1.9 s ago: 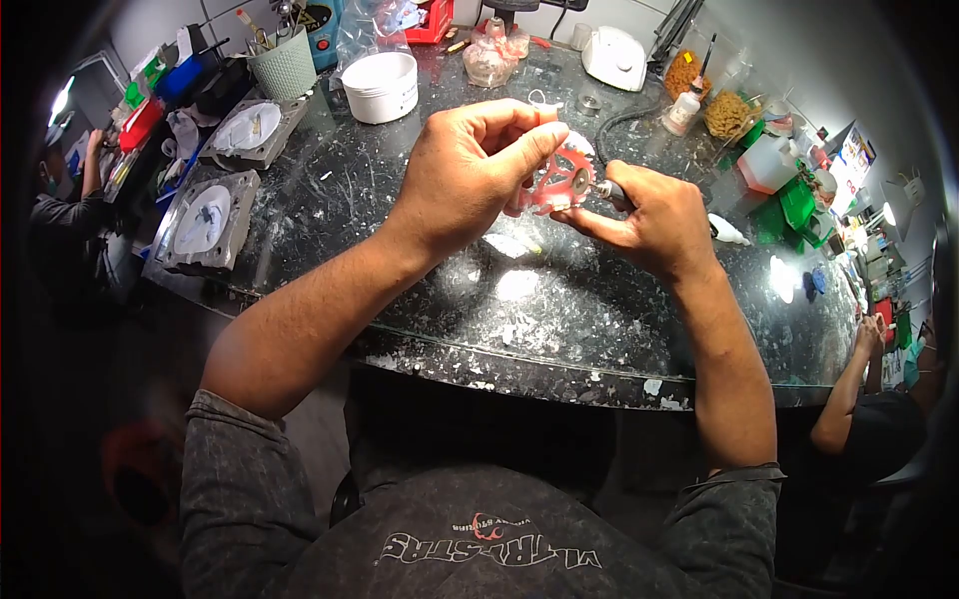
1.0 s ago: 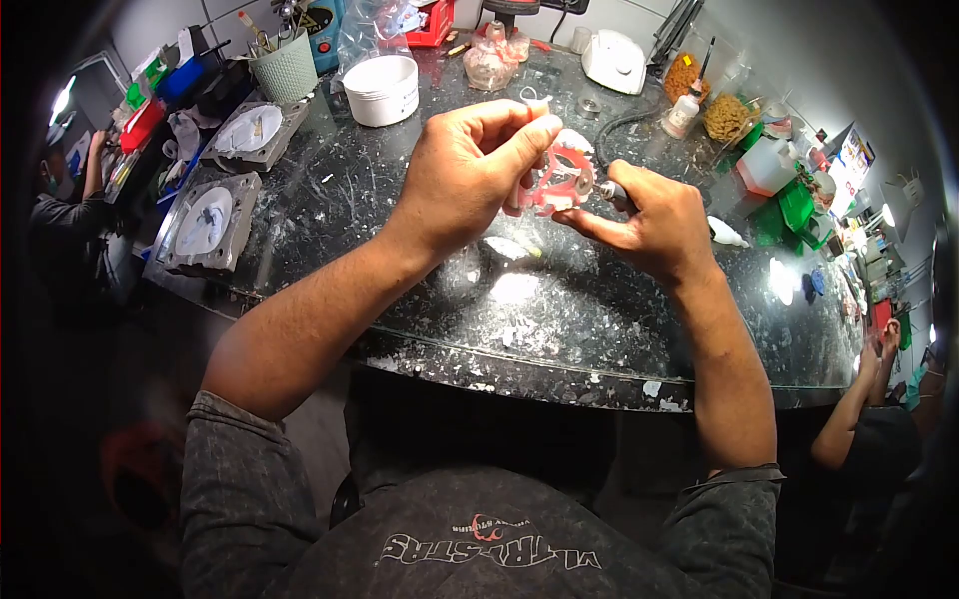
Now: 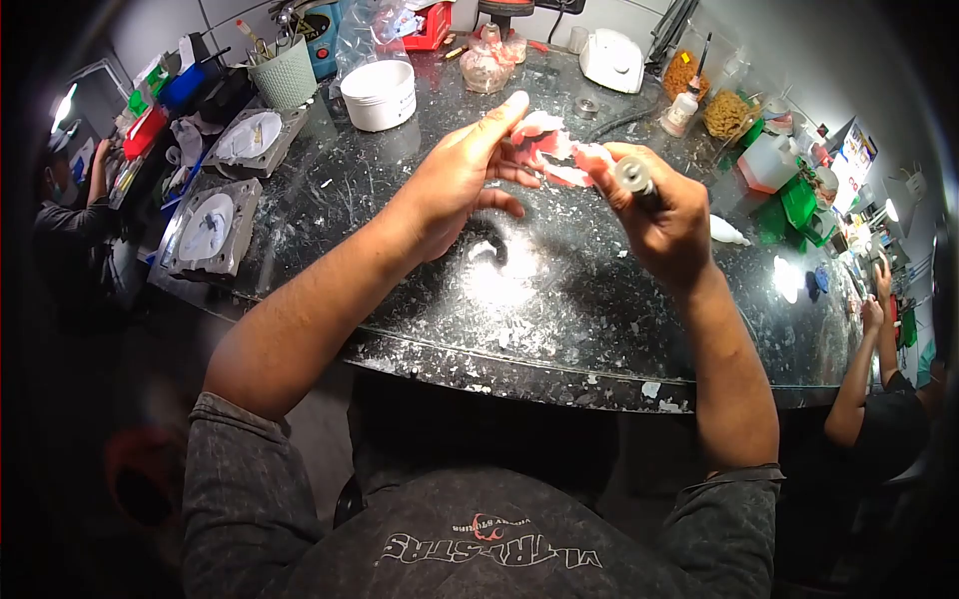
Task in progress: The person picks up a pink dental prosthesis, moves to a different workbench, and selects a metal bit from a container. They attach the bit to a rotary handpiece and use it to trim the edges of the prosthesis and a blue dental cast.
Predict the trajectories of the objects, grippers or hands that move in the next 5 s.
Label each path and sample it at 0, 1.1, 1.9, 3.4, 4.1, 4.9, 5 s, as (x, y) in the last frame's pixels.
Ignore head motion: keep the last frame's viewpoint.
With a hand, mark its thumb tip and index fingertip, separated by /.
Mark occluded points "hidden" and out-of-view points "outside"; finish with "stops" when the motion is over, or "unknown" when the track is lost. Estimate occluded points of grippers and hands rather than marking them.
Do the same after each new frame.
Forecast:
pink dental prosthesis: (554, 148) (583, 150) (568, 156) (589, 144) (590, 145) (575, 152) (583, 163)
rotary handpiece with cutting disc: (643, 187) (671, 167) (637, 180) (681, 165) (683, 169) (669, 175) (659, 177)
left hand: (525, 105)/(545, 138) (553, 139)/(562, 131) (539, 128)/(543, 137) (544, 160)/(557, 77) (531, 127)/(562, 128) (551, 137)/(561, 145) (564, 154)/(574, 153)
right hand: (599, 180)/(598, 152) (632, 142)/(628, 137) (588, 189)/(615, 133) (623, 158)/(618, 150) (647, 162)/(613, 149) (603, 170)/(628, 111) (606, 171)/(619, 123)

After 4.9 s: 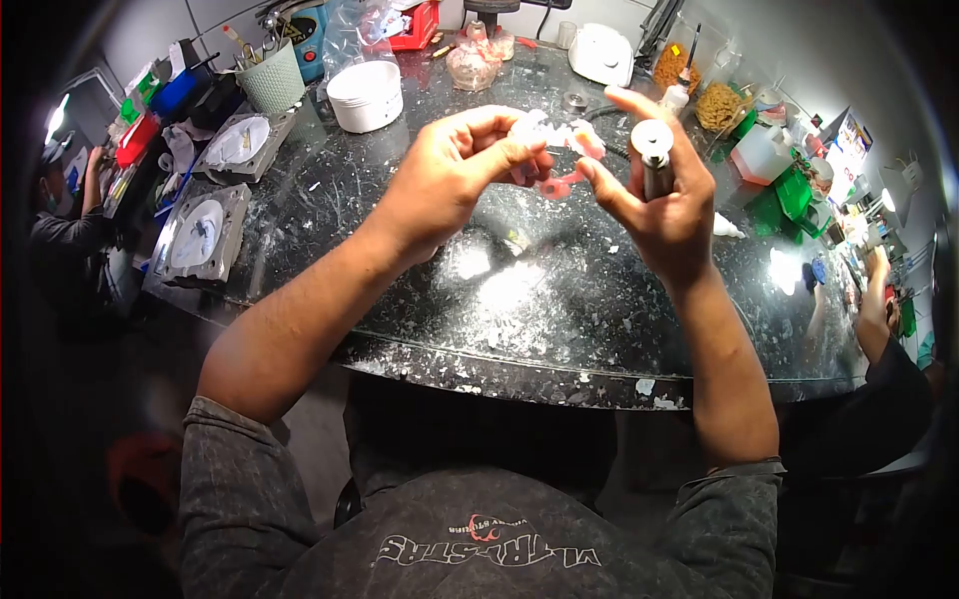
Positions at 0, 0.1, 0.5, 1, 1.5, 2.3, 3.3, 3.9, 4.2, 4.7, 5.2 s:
pink dental prosthesis: (559, 147) (567, 157) (564, 165) (568, 173) (548, 147) (548, 156) (556, 156) stops
rotary handpiece with cutting disc: (656, 168) (647, 170) (643, 158) (633, 166) (643, 159) (591, 180) (597, 180) stops
left hand: (533, 132)/(545, 141) (547, 149)/(558, 148) (547, 156)/(562, 153) (547, 160)/(560, 160) (518, 121)/(539, 141) (529, 134)/(515, 128) (532, 142)/(521, 130) (533, 143)/(526, 129) stops
right hand: (588, 164)/(612, 103) (592, 165)/(603, 116) (582, 175)/(589, 152) (586, 169)/(590, 170) (598, 144)/(618, 154) (533, 212)/(580, 154) (538, 216)/(591, 149) (542, 216)/(594, 156) (541, 216)/(609, 180) stops

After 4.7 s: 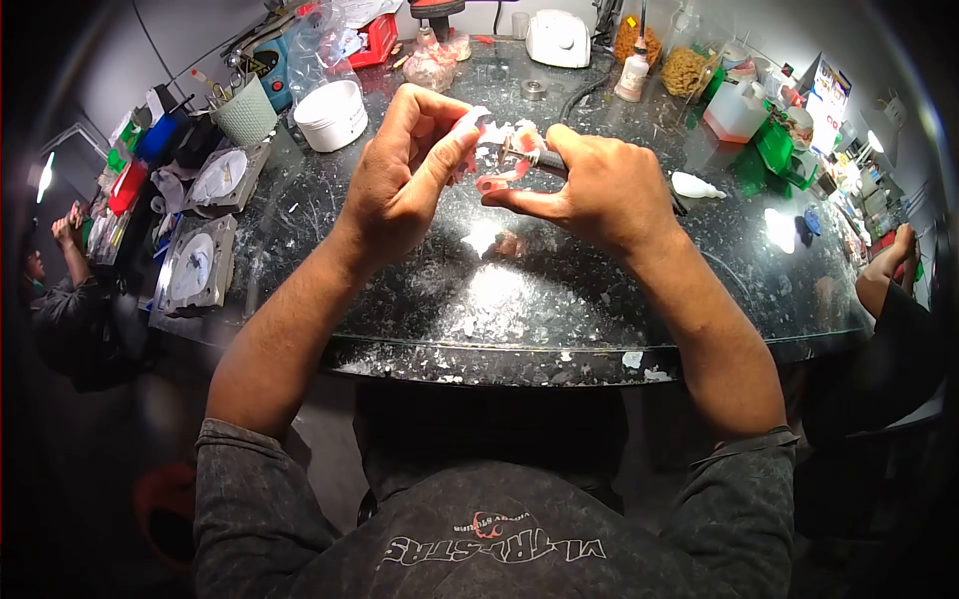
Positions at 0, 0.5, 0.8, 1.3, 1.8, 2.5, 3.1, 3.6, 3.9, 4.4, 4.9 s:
pink dental prosthesis: (501, 145) (501, 144) (499, 144) (489, 132) (491, 132) (496, 144) (495, 145) (499, 146) (497, 147) (503, 161) (501, 171)
rotary handpiece with cutting disc: (550, 160) (551, 159) (551, 160) (574, 140) (594, 133) (565, 152) (563, 154) (568, 148) (572, 147) (566, 146) (564, 149)
left hand: (467, 129)/(465, 120) (467, 127)/(465, 116) (468, 128)/(466, 117) (452, 111)/(450, 103) (441, 109)/(464, 104) (470, 129)/(470, 116) (471, 130)/(472, 118) (470, 127)/(478, 117) (471, 132)/(472, 98) outside unknown
right hand: (495, 201)/(565, 157) (495, 201)/(564, 157) (494, 202)/(563, 158) (499, 180)/(553, 126) (523, 148)/(531, 124) (524, 167)/(566, 140) (520, 160)/(565, 151) (524, 159)/(569, 146) (535, 146)/(544, 115) (534, 153)/(544, 131) (530, 157)/(543, 138)

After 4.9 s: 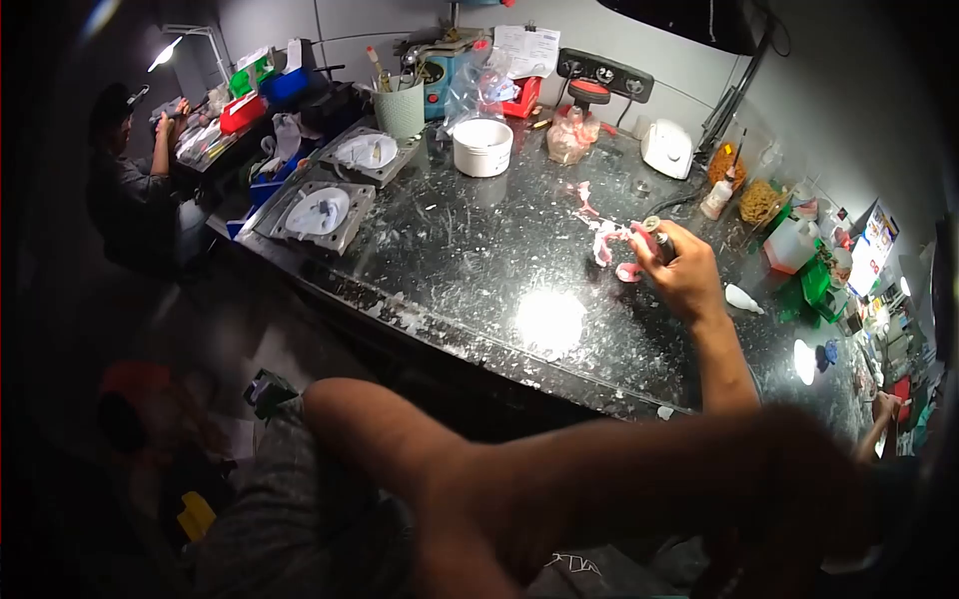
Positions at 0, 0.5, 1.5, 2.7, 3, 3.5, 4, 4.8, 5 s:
pink dental prosthesis: (614, 244) (615, 246) (619, 240) (623, 241) (623, 243) (623, 243) (623, 244) (653, 207) (653, 217)
rotary handpiece with cutting disc: (662, 243) (664, 247) (664, 242) (667, 246) (668, 249) (668, 248) (667, 248) (695, 231) (692, 234)
left hand: outside/(802, 572) (436, 285)/(737, 350) (437, 22)/(453, 10) (412, 47)/(432, 32) (410, 39)/(429, 15) (395, 32)/(412, 20) (400, 33)/(411, 30) (647, 208)/(643, 178) (642, 210)/(645, 196)

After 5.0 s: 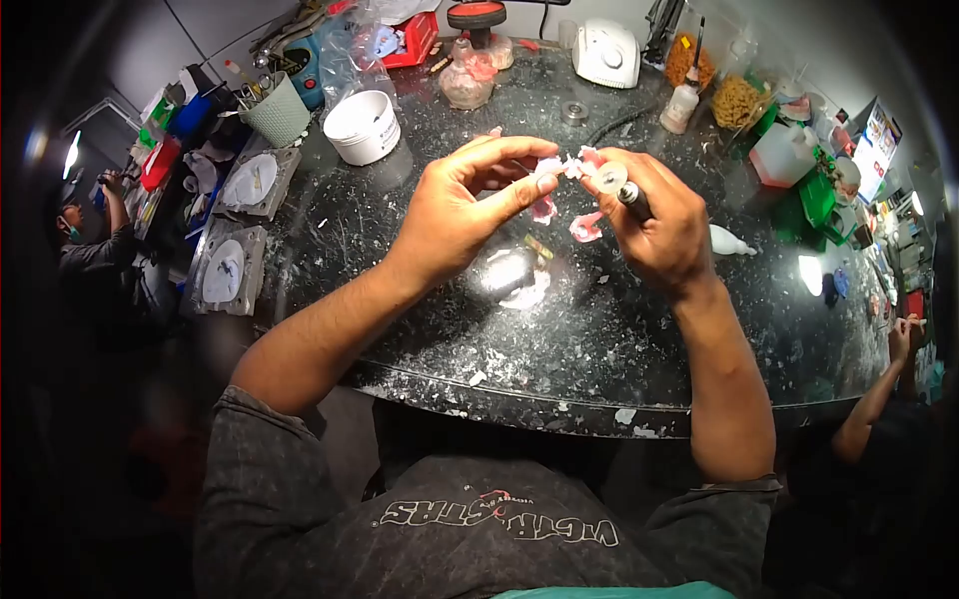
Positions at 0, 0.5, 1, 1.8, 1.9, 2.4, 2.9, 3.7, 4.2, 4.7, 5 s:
pink dental prosthesis: (568, 183) (547, 202) (540, 195) (535, 202) (537, 202) (537, 202) (539, 201) (519, 180) (532, 181) (537, 183) (547, 175)
rotary handpiece with cutting disc: (632, 196) (618, 208) (607, 208) (595, 211) (595, 212) (594, 212) (595, 212) (610, 207) (619, 218) (619, 224) (627, 209)
left hand: (545, 180)/(553, 152) (521, 191)/(538, 176) (520, 202)/(521, 162) (522, 205)/(524, 172) (522, 204)/(525, 173) (521, 206)/(526, 174) (521, 207)/(526, 173) (518, 196)/(512, 156) (496, 167)/(525, 151) (501, 166)/(526, 154) (501, 171)/(525, 162)
right hand: (597, 186)/(600, 157) (566, 203)/(570, 174) (539, 239)/(602, 202) (539, 232)/(595, 206) (540, 233)/(596, 207) (539, 233)/(593, 205) (539, 232)/(592, 205) (547, 227)/(599, 203) (569, 209)/(576, 187) (569, 209)/(573, 183) (575, 199)/(581, 168)

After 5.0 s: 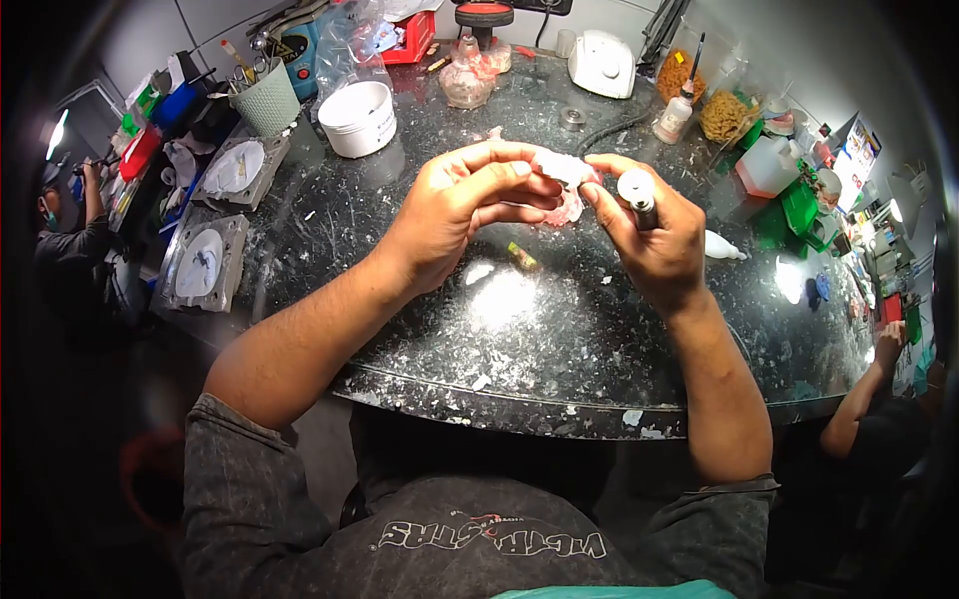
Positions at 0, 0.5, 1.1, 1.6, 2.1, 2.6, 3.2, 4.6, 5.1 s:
pink dental prosthesis: (565, 168) (564, 175) (571, 171) (577, 180) (574, 173) (567, 169) (565, 173) (475, 162) hidden
rotary handpiece with cutting disc: (643, 205) (642, 206) (642, 207) (658, 217) (657, 208) (656, 211) (642, 221) (650, 186) (665, 175)
pink horseshoe-shaped denture piece: (560, 211) (560, 211) (560, 211) (560, 211) (560, 211) (560, 211) (560, 211) (560, 211) (490, 169)
left hand: (522, 160)/(541, 155) (530, 165)/(537, 186) (535, 169)/(547, 163) (549, 196)/(555, 164) (544, 188)/(551, 152) (535, 176)/(523, 114) (537, 178)/(555, 138) (473, 176)/(484, 154) (471, 176)/(476, 150)
right hand: (592, 194)/(598, 164) (599, 193)/(602, 179) (586, 200)/(597, 173) (603, 195)/(609, 160) (600, 194)/(611, 161) (594, 197)/(612, 176) (590, 211)/(603, 197) (612, 180)/(616, 167) (624, 166)/(632, 173)

